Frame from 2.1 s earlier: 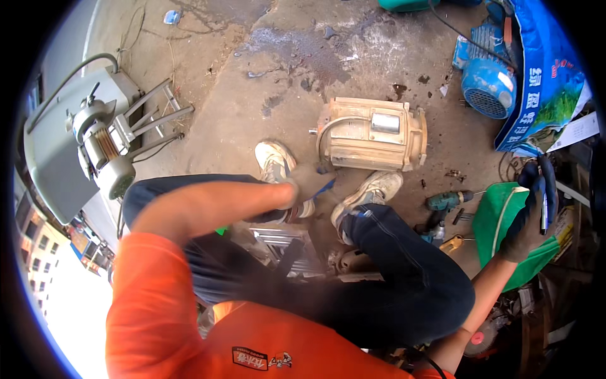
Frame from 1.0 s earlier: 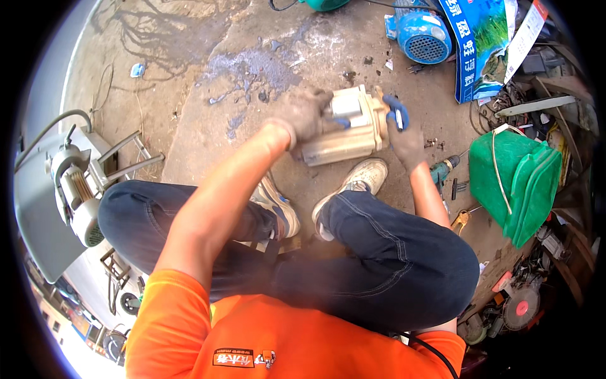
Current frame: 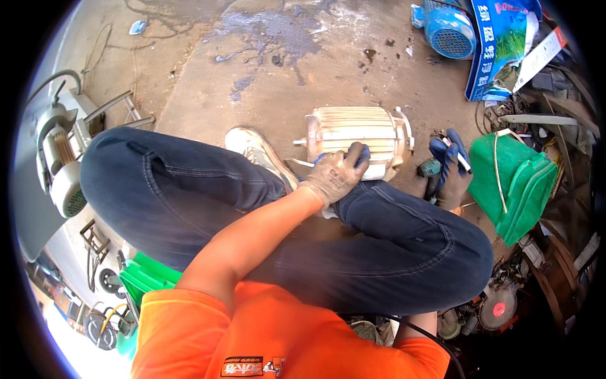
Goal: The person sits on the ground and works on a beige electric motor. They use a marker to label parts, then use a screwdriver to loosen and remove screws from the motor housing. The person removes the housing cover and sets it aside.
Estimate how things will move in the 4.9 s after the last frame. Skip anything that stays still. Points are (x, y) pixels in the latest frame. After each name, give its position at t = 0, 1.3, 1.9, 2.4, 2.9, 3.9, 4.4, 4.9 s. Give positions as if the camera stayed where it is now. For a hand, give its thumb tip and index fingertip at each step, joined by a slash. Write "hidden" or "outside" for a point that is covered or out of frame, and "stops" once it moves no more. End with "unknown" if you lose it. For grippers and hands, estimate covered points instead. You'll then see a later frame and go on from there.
white marker with black ends: (458, 156) (419, 133) (424, 133) (431, 134) (429, 134) (434, 136) (429, 135) (434, 138)
right hand: (451, 144)/(448, 134) (405, 131)/(402, 126) (409, 130)/(409, 127) (417, 129)/(415, 126) (415, 128)/(413, 125) (418, 131)/(417, 126) (414, 129)/(413, 127) (419, 131)/(417, 126)

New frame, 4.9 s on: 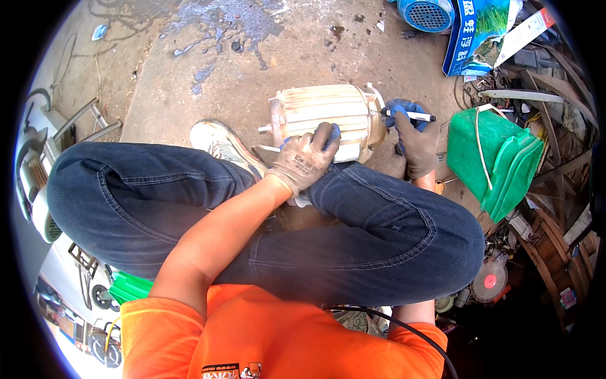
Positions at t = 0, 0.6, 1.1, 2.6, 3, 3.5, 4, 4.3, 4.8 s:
beige electric motor: (325, 118) (323, 118) (323, 119) (314, 123) (314, 123) (314, 124) (313, 124) (322, 119) (310, 141)
white marker with black ends: (412, 116) (399, 113) (404, 115) (311, 102) (312, 101) (325, 96) (320, 100) (352, 72) (515, 173)
left hand: (321, 163)/(334, 138) (321, 162)/(333, 137) (321, 160)/(333, 136) (331, 156)/(338, 143) (331, 155)/(339, 142) (332, 155)/(339, 141) (331, 155)/(340, 141) (329, 158)/(338, 138) (396, 168)/(414, 76)
right hand: (394, 109)/(392, 104) (383, 109)/(382, 106) (389, 111)/(387, 106) (297, 111)/(296, 108) (297, 111)/(300, 105) (307, 103)/(305, 102) (304, 110)/(304, 107) (333, 80)/(330, 79) (519, 164)/(502, 141)

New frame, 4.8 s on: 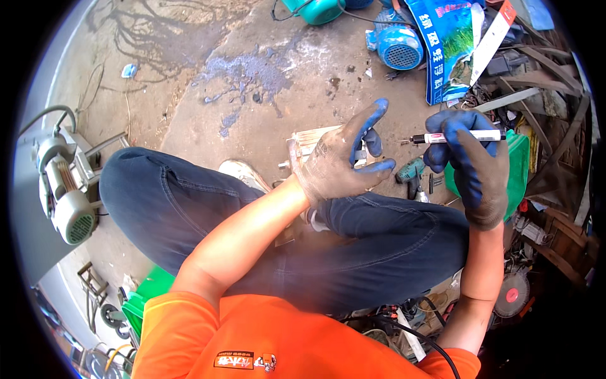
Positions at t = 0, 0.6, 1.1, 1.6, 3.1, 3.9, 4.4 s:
beige electric motor: (322, 150) (322, 150) (322, 150) (322, 150) (325, 126) (315, 114) (320, 119)
white marker with black ends: (456, 136) (429, 153) (402, 120) (445, 104) hidden hidden hidden
left hand: (382, 169)/(380, 101) (396, 173)/(409, 104) (377, 136)/(399, 53) (405, 142)/(419, 69) (318, 137)/(310, 98) (288, 113)/(276, 93) (294, 112)/(283, 105)
right hand: (454, 127)/(441, 120) (408, 156)/(402, 140) (358, 127)/(359, 110) (413, 122)/(406, 102) (502, 175)/(511, 172) (363, 128)/(357, 129) (361, 129)/(357, 135)

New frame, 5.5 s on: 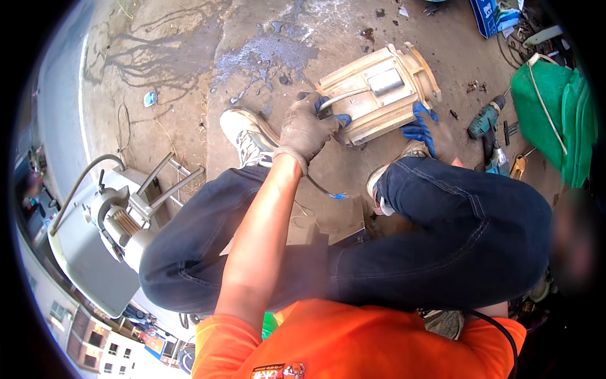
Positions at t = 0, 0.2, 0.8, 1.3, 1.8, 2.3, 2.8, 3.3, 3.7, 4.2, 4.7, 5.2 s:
beige electric motor: (377, 97) (378, 99) (366, 100) (360, 97) (364, 100) (364, 99) (357, 93) (311, 93) (335, 58) (316, 62) (329, 63) (319, 63)
blue cordless impact wrench: (498, 163) (498, 163) (498, 163) (498, 163) (498, 163) (498, 163) (498, 163) (498, 163) (498, 163) (498, 163) (483, 176) (489, 192)
left hand: (343, 121)/(328, 112) (342, 128)/(330, 116) (271, 111)/(251, 112) (274, 57)/(248, 52) (316, 28)/outside (377, 66)/(369, 66) (353, 55)/(342, 63) (314, 109)/(309, 91) (324, 61)/(293, 72) (298, 67)/(278, 73) (316, 66)/(288, 79) (295, 64)/(272, 70)
right hand: (415, 108)/(410, 112) (415, 114)/(409, 114) (401, 123)/(397, 114) (395, 117)/(391, 112) (397, 121)/(392, 113) (401, 119)/(395, 113) (396, 105)/(394, 95) (313, 49)/(319, 47) (383, 62)/(371, 58) (477, 149)/(468, 139) (468, 169)/(477, 181) (507, 177)/(506, 183)

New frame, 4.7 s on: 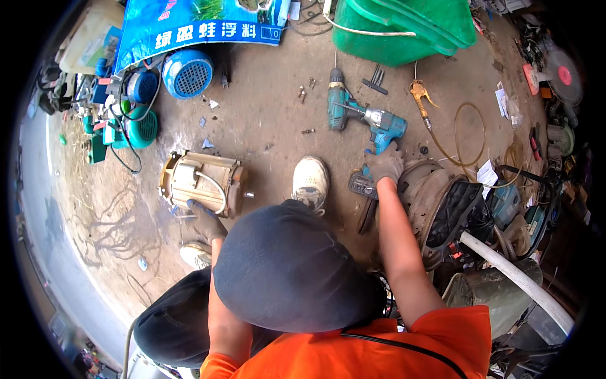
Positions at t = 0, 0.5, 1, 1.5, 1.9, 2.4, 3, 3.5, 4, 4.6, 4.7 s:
blue cordless impact wrench: (381, 144) (388, 156) stops
green plastic tool bucket: (402, 24) (402, 24) (408, 9) (407, 22) (409, 33) (407, 28) (408, 29) (395, 16) (382, 28) stops
yellow-handled screwdriver: hidden hidden hidden hidden hidden hidden hidden hidden (414, 9) (247, 182) (247, 182)
left hand: (189, 200)/(191, 213) (182, 205)/(182, 212) (163, 176)/(135, 190) (352, 46)/(330, 26) (342, 59)/(328, 35) (341, 57)/(326, 32) (344, 49)/(328, 28) (362, 28)/(330, 13) (264, 79)/(248, 75) (193, 187)/(186, 179) (192, 184)/(186, 177)
right hand: (369, 150)/(391, 148) (401, 121)/(412, 124) (395, 64)/(406, 50) (389, 89)/(394, 67) (399, 34)/(397, 34) (386, 46)/(388, 44) (502, 30)/(504, 35) (399, 36)/(404, 37) (414, 24)/(409, 12) (257, 179)/(253, 175) (254, 183)/(253, 178)

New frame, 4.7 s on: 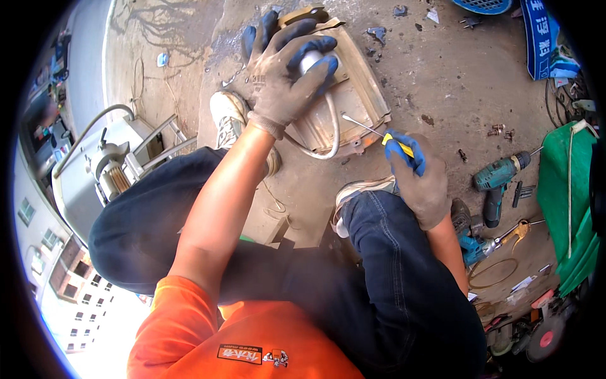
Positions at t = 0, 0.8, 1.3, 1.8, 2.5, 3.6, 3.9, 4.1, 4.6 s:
beige electric motor: (327, 85) (314, 92) (307, 94) stops
yellow-handled screwdriver: (386, 137) (379, 122) (359, 124) (355, 129) (354, 127) (357, 119) (353, 121) (366, 116) (368, 119)
left hand: (326, 64)/(328, 46) (298, 67)/(305, 50) (294, 70)/(305, 52) (290, 71)/(301, 52) stops
right hand: (393, 152)/(394, 140) (383, 132)/(382, 115) (370, 133)/(367, 112) (366, 135)/(363, 115) (366, 133)/(361, 111) (375, 127)/(371, 108) (367, 133)/(364, 108) (373, 132)/(368, 106) (375, 131)/(371, 110)

